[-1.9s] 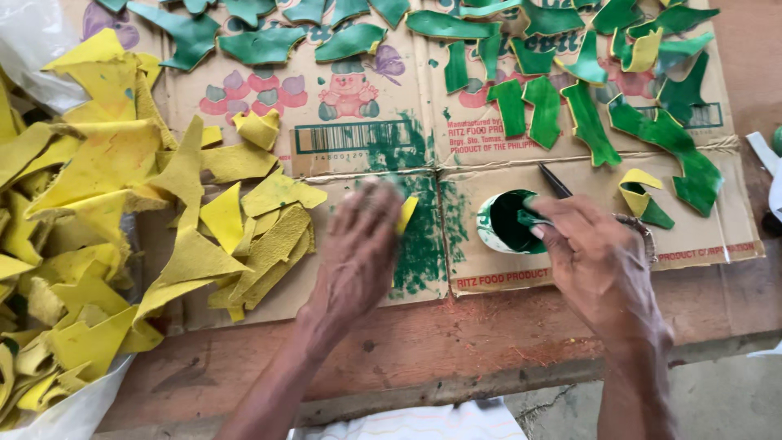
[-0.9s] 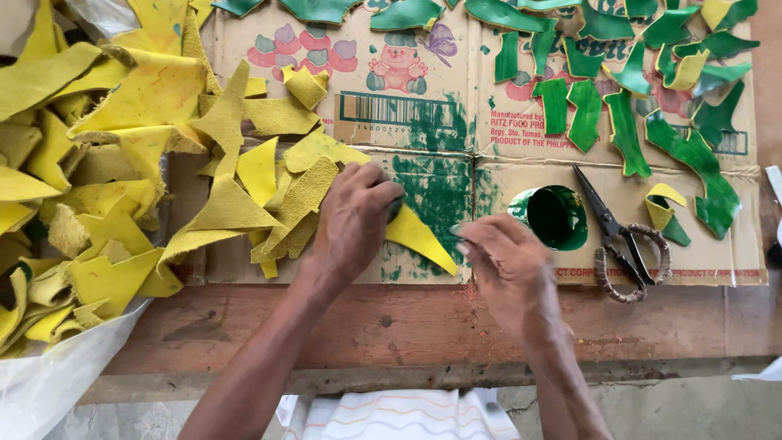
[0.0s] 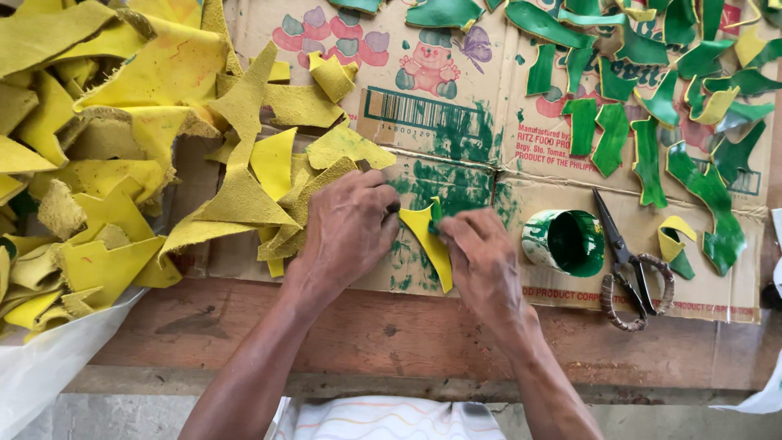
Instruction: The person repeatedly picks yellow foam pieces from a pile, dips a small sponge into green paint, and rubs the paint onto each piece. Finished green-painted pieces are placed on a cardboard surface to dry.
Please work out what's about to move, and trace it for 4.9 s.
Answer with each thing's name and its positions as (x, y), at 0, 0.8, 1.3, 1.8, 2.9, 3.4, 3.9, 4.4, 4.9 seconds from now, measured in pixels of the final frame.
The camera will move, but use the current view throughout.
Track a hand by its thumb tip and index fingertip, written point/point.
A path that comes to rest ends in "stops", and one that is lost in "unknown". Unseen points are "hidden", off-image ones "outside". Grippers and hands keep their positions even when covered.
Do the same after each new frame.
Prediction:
small paint-soaked sponge: (436, 220) (430, 233) (399, 215) (408, 217) (450, 306) (452, 205) (467, 198) (463, 268) (461, 287)
long tapered foam piece: (429, 241) (421, 239) (424, 249) (427, 251) (444, 229) (434, 237) (440, 231) (443, 221) (443, 219)
left hand: (394, 215)/(390, 210) (389, 216)/(382, 213) (380, 214)/(387, 193) (391, 217)/(394, 209) (409, 196)/(418, 189) (402, 203)/(418, 193) (407, 203)/(421, 188) (407, 193)/(417, 190) (409, 196)/(420, 183)
right hand: (444, 235)/(440, 224) (438, 236)/(430, 227) (415, 222)/(400, 207) (434, 229)/(412, 217) (467, 308)/(457, 298) (456, 211)/(454, 205) (470, 206)/(471, 193) (468, 268)/(458, 265) (472, 278)/(461, 274)

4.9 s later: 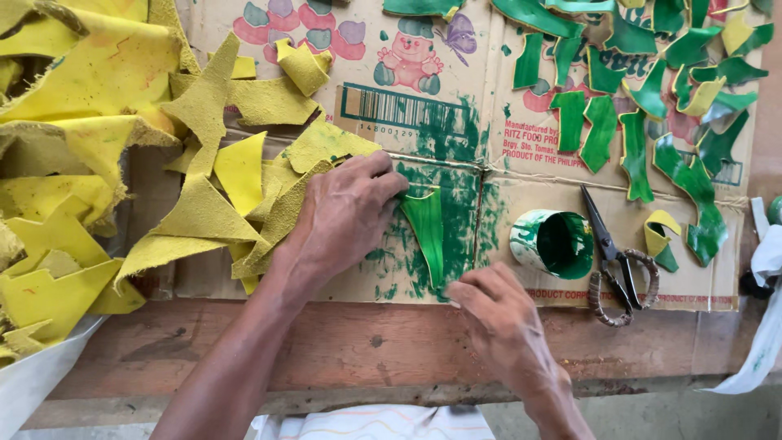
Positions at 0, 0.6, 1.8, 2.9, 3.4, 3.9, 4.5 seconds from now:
small paint-soaked sponge: (445, 295) (430, 246) (420, 245) (429, 212) (428, 306) (425, 237) (401, 206)
long tapered foam piece: (426, 226) (422, 228) (417, 232) (416, 241) (423, 232) (419, 222) (423, 244)
left hand: (390, 202)/(401, 188) (386, 207)/(396, 196) (382, 196)/(387, 177) (384, 201)/(406, 190) (392, 209)/(402, 197) (387, 206)/(397, 191) (386, 202)/(388, 192)
right hand: (456, 285)/(445, 282) (440, 243)/(431, 244) (437, 242)/(421, 239) (433, 220)/(430, 206) (442, 307)/(433, 297) (436, 235)/(422, 236) (426, 214)/(410, 207)

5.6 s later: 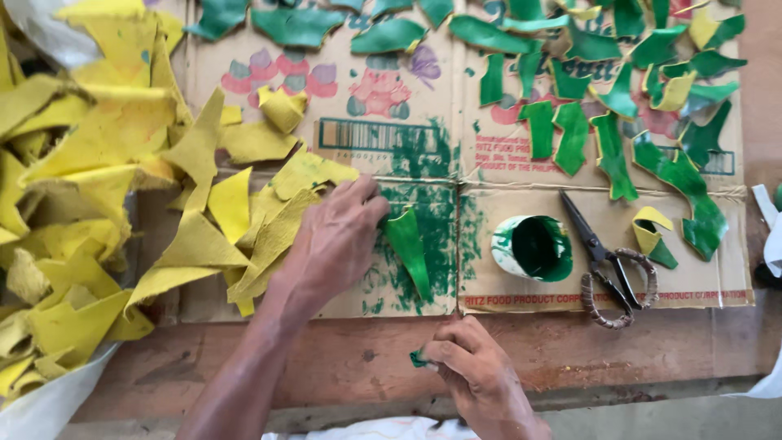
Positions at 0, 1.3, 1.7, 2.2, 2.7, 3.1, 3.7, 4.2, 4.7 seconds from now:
small paint-soaked sponge: (418, 358) (495, 320) (462, 330) (462, 325) (469, 312) (476, 295) (466, 290) (500, 286) (544, 255)
long tapered foam piece: (407, 246) (467, 88) stops
angular yellow and dark green foam piece: (310, 174) (310, 174) (335, 163) (327, 131) (409, 212) (410, 216) (411, 223) (406, 231) (403, 237)
left hand: (363, 236)/(376, 217) (320, 129)/(349, 102) (339, 191)/(326, 166) (334, 160)/(332, 146) (424, 230)/(425, 207) (420, 239)/(422, 202) (415, 240)/(422, 211) (407, 243)/(419, 212) (392, 279)/(390, 231)
right hand: (439, 366)/(426, 353) (499, 326)/(510, 317) (469, 336)/(476, 324) (468, 334)/(473, 322) (476, 320)/(484, 309) (477, 306)/(484, 293) (467, 304)/(473, 287) (502, 296)/(508, 282) (556, 266)/(555, 253)

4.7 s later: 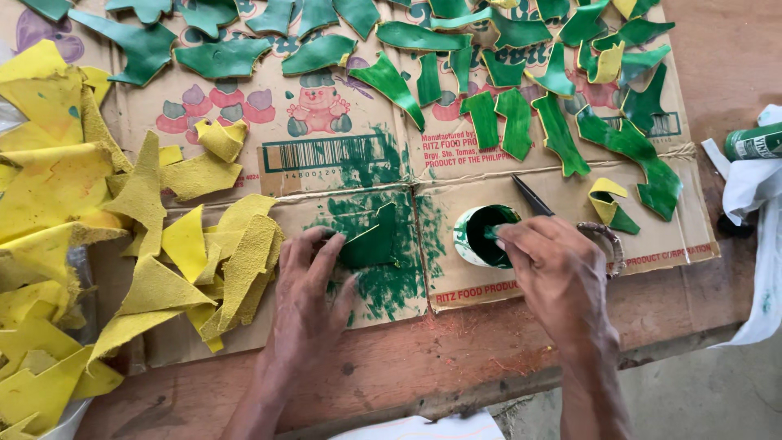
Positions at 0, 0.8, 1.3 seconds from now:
small paint-soaked sponge: (492, 233) (506, 220) (409, 243)
left hand: (351, 283)/(339, 237) (353, 286)/(348, 254) (357, 289)/(351, 254)
right hand: (506, 243)/(502, 229) (513, 237)/(515, 220) (410, 252)/(410, 235)

